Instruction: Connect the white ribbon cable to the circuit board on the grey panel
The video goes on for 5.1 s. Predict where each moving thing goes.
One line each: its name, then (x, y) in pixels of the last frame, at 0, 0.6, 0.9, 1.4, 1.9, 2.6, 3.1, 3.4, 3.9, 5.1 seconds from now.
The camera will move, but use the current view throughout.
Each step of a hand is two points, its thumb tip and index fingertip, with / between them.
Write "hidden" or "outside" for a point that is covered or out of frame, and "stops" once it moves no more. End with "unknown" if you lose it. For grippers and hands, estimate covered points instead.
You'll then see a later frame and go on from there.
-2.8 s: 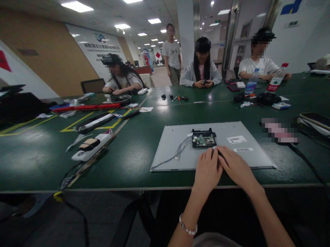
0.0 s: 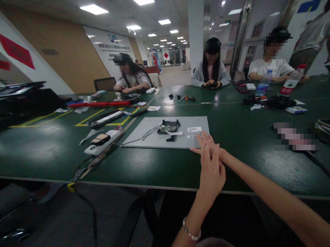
circuit board in black bracket: (169, 128) (169, 128) (169, 128) (160, 121) (163, 123) (164, 119) stops
white ribbon cable: (175, 134) (175, 134) (175, 134) (164, 125) (166, 130) (165, 120) (165, 115) stops
small white tape piece: hidden hidden hidden hidden hidden hidden hidden (149, 119) (149, 119) (156, 116)
left hand: (217, 163)/(220, 145) (195, 153)/(193, 139) (173, 142)/(166, 140) (163, 129)/(159, 128) (166, 133)/(159, 130) (162, 109)/(164, 111) (152, 118)/(152, 114) (149, 120)/(149, 118) (150, 118)/(151, 118) (145, 129)/(143, 127)

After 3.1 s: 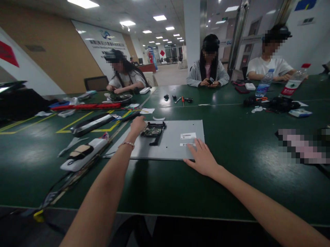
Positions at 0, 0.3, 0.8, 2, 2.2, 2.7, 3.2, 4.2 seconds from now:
grey flat panel: (163, 139) (163, 139) (163, 139) (169, 143) (174, 146) (179, 149) (187, 148) (201, 151)
small white tape piece: hidden (141, 125) (142, 124) (149, 121) stops
left hand: (144, 123)/(145, 119) (142, 126)/(142, 124) (143, 123)/(143, 123) (136, 137)/(134, 134) (138, 138)/(137, 135) (134, 138)/(136, 136) (136, 137)/(138, 135) (150, 135)/(153, 135)

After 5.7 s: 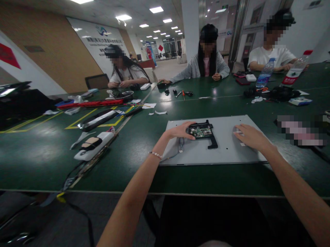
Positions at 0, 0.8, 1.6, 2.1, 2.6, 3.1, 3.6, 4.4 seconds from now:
circuit board in black bracket: (200, 131) (209, 134) (214, 136) (215, 138) (215, 138) (214, 139) (213, 135) (214, 138)
left hand: (194, 140)/(196, 122) (205, 144)/(198, 121) (204, 146)/(202, 124) (205, 149)/(203, 125) (201, 152)/(202, 125) (199, 146)/(200, 126) (161, 115)/(155, 111) (161, 121)/(160, 121)
right hand: (235, 133)/(235, 127) (235, 136)/(235, 129) (224, 137)/(221, 123) (220, 144)/(216, 125) (220, 145)/(216, 126) (220, 146)/(216, 127) (218, 146)/(215, 129) (219, 146)/(215, 130)

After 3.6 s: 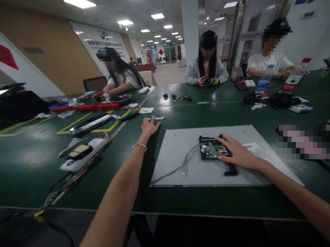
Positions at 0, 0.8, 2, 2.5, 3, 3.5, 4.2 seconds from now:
white ribbon cable: (159, 118) (160, 125) (218, 149) (223, 148) (232, 160) (235, 162) (235, 162)
left hand: (159, 122)/(153, 117) (159, 128)/(157, 127) (217, 139)/(214, 119) (216, 139)/(217, 140) (222, 154)/(224, 151) (228, 168)/(236, 165) (223, 164)/(233, 161)
right hand: (219, 158)/(215, 138) (219, 157)/(215, 140) (228, 148)/(221, 143) (226, 150)/(221, 142) (237, 159)/(236, 159) (238, 162)/(235, 161) (241, 158)/(239, 158)

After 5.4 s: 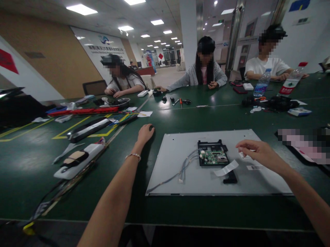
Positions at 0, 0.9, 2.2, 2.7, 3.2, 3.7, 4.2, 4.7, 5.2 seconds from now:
grey flat panel: (213, 161) (213, 161) (213, 161) (213, 161) (213, 161) (213, 161) (213, 161) (213, 161) (192, 154)
white ribbon cable: (227, 169) (227, 169) (227, 169) (227, 169) (228, 171) (238, 165) (238, 170) (237, 171) (154, 156)
small white tape piece: hidden (149, 125) (204, 143) (204, 143) (203, 140) (204, 141) (204, 141) (204, 141) hidden
left hand: (154, 128)/(152, 125) (148, 126)/(150, 125) (204, 144)/(207, 143) (204, 143)/(207, 144) (203, 139)/(204, 136) (229, 175)/(238, 169) (228, 176)/(239, 170) (233, 178)/(240, 169) (256, 220)/(260, 212)
right hand: (240, 149)/(236, 149) (236, 155)/(232, 156) (234, 157)/(226, 151) (233, 159)/(227, 157) (234, 163)/(228, 160) (239, 164)/(235, 158) (242, 164)/(239, 161) (262, 181)/(249, 161) (225, 170)/(218, 154)

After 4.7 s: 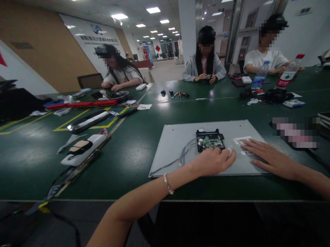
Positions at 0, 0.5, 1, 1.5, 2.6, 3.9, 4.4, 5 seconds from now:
grey flat panel: (210, 148) (190, 142) (163, 136) (157, 135) (157, 135) (157, 135) (164, 138) (172, 139)
circuit board in black bracket: (210, 141) (210, 141) (210, 141) (210, 141) (149, 127) (146, 127) stops
white ribbon cable: (230, 152) (155, 141) (155, 141) (155, 141) hidden (150, 114) (152, 117) (152, 117)
left hand: (227, 160)/(233, 153) (245, 193)/(249, 188) (249, 209)/(249, 207) (226, 202)/(228, 194) (156, 134)/(155, 126) (150, 116)/(149, 108) (130, 131)/(128, 129) (128, 127)/(129, 128)
right hand: (253, 164)/(242, 147) (220, 156)/(214, 142) (184, 147)/(183, 137) (180, 144)/(178, 135) (179, 144)/(177, 137) (178, 143)/(175, 137) (187, 146)/(183, 140) (210, 128)/(209, 122)

